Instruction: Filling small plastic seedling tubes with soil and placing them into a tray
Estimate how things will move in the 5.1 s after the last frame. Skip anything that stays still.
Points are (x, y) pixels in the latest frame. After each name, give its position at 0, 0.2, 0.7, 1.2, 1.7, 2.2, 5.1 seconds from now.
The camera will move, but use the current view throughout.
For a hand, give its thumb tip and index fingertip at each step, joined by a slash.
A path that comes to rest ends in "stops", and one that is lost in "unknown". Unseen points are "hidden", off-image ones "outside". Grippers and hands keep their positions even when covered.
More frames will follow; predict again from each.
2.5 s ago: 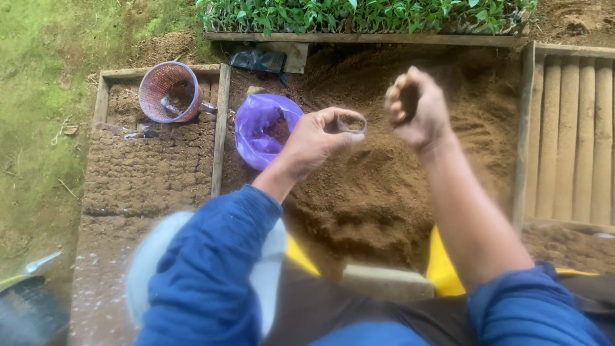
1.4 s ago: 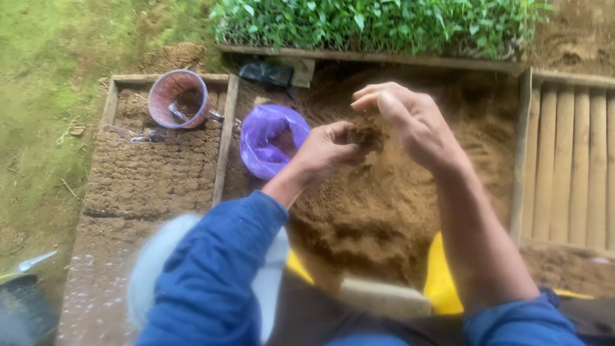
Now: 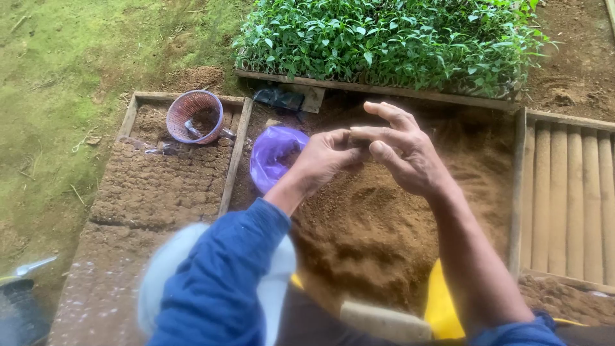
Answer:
small clear plastic seedling tube: (357, 146) (354, 150) (352, 151) (351, 147) (365, 157) (382, 154) hidden
left hand: (374, 150)/(369, 139) (370, 150)/(368, 139) (371, 149)/(368, 144) (366, 160)/(367, 151) (381, 178)/(377, 136) (387, 188)/(386, 141) (252, 220)/(244, 197)
right hand: (371, 145)/(353, 131) (360, 156)/(350, 135) (356, 163)/(350, 136) (361, 164)/(352, 139) (369, 172)/(363, 145) (385, 159)/(387, 152) unknown

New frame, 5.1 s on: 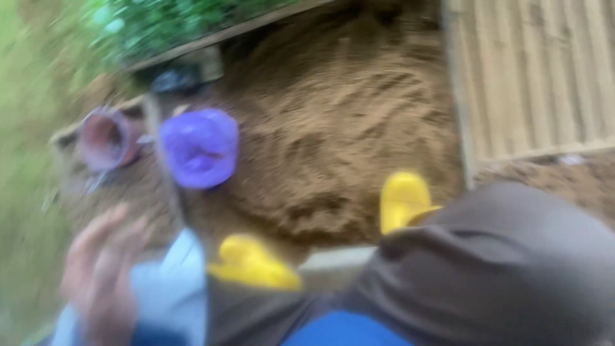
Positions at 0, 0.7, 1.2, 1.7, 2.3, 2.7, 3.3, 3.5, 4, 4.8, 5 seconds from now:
left hand: (109, 259)/(98, 237) (195, 153)/(193, 145) (194, 152)/(201, 152) (180, 175)/(182, 179) (191, 162)/(194, 157) (179, 162)/(182, 165) (190, 161)/(196, 161) (194, 161)/(199, 168) (172, 155)/(175, 156) (167, 162)/(176, 150) (171, 163)/(179, 157)

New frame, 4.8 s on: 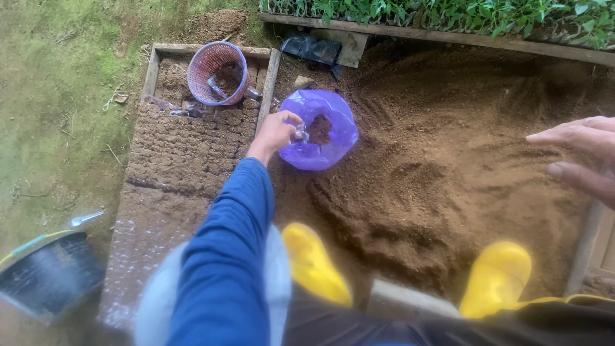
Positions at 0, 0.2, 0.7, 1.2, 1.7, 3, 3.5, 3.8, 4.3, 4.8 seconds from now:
small clear plastic seedling tube: (300, 135) (298, 137) (295, 128) (291, 113) (389, 93) (462, 105) (470, 102) (462, 103) (453, 107) (459, 109)
left hand: (290, 132)/(303, 124) (292, 134)/(303, 132) (293, 131)/(293, 126) (290, 113)/(293, 118) (395, 83)/(393, 83) (456, 109)/(475, 89) (463, 109)/(464, 106) (452, 110)/(440, 112) (441, 115)/(434, 109) (444, 131)/(460, 109)
right hand: (549, 168)/(533, 140) (553, 170)/(536, 140) (554, 169)/(538, 138) (552, 167)/(534, 136) (492, 134)/(480, 90) (474, 119)/(468, 95) (477, 114)/(473, 102) (473, 117)/(468, 109) (467, 121)/(464, 111) (468, 121)/(464, 113)

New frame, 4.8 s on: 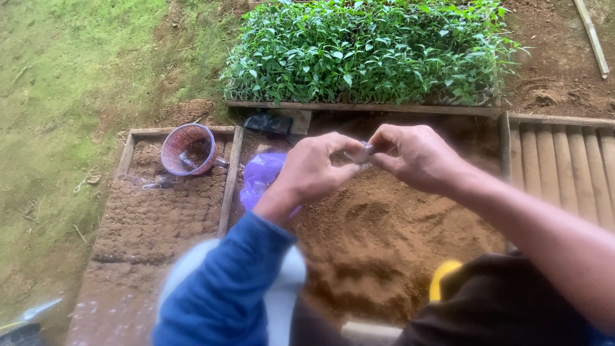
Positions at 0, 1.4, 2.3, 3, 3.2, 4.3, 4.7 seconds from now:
small clear plastic seedling tube: (365, 154) (329, 172) (348, 186) (361, 186) (360, 186) (346, 168) (346, 169)
left hand: (358, 169)/(365, 154) (324, 186)/(331, 169) (339, 208)/(351, 190) (345, 214)/(361, 199) (346, 213)/(358, 198) (343, 194)/(342, 164) (364, 183)/(358, 164)
right hand: (373, 161)/(371, 156) (345, 201)/(353, 180) (388, 153)/(377, 159) (369, 135)/(367, 160) (364, 143)/(364, 167) (346, 180)/(344, 169) (361, 175)/(344, 161)

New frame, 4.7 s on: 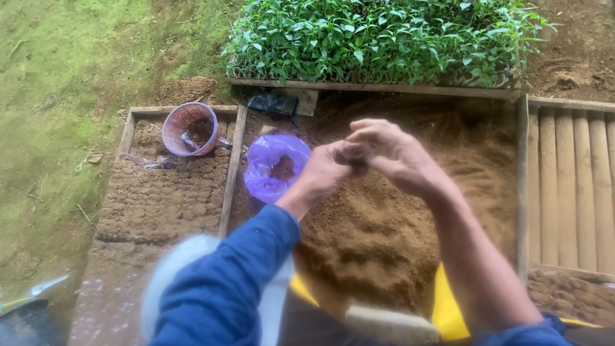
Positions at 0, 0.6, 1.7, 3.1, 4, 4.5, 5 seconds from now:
small clear plastic seedling tube: (353, 155) (351, 158) (356, 163) (366, 169) (353, 156) (349, 156) (350, 152)
left hand: (372, 170)/(366, 149) (366, 175)/(367, 155) (368, 180)/(367, 157) (381, 184)/(382, 167) (367, 162)/(366, 147) (368, 163)/(364, 150) (366, 169)/(367, 149)
right hand: (369, 161)/(351, 146) (386, 155)/(350, 154) (367, 197)/(368, 203) (378, 134)/(350, 144) (368, 152)/(344, 146) (381, 151)/(350, 157) (373, 144)/(356, 151)

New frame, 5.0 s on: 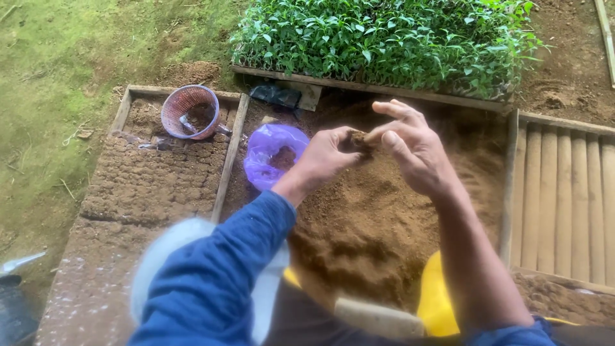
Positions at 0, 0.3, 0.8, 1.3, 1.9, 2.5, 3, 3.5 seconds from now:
small clear plastic seedling tube: (358, 143) (363, 146) (363, 151) (366, 154) (361, 146) (359, 146) (356, 144) (362, 158)
left hand: (373, 161)/(375, 142) (374, 163)/(376, 146) (381, 168)/(378, 151) (382, 169)/(380, 153) (379, 155)/(374, 140) (379, 154)/(378, 137) (375, 161)/(372, 138) (373, 182)/(373, 124)
right hand: (387, 133)/(368, 140) (388, 127)/(367, 146) (389, 121)/(363, 151) (391, 121)/(373, 158) (393, 125)/(360, 130) (385, 138)/(356, 135) (376, 154)/(356, 130) (364, 168)/(359, 148)

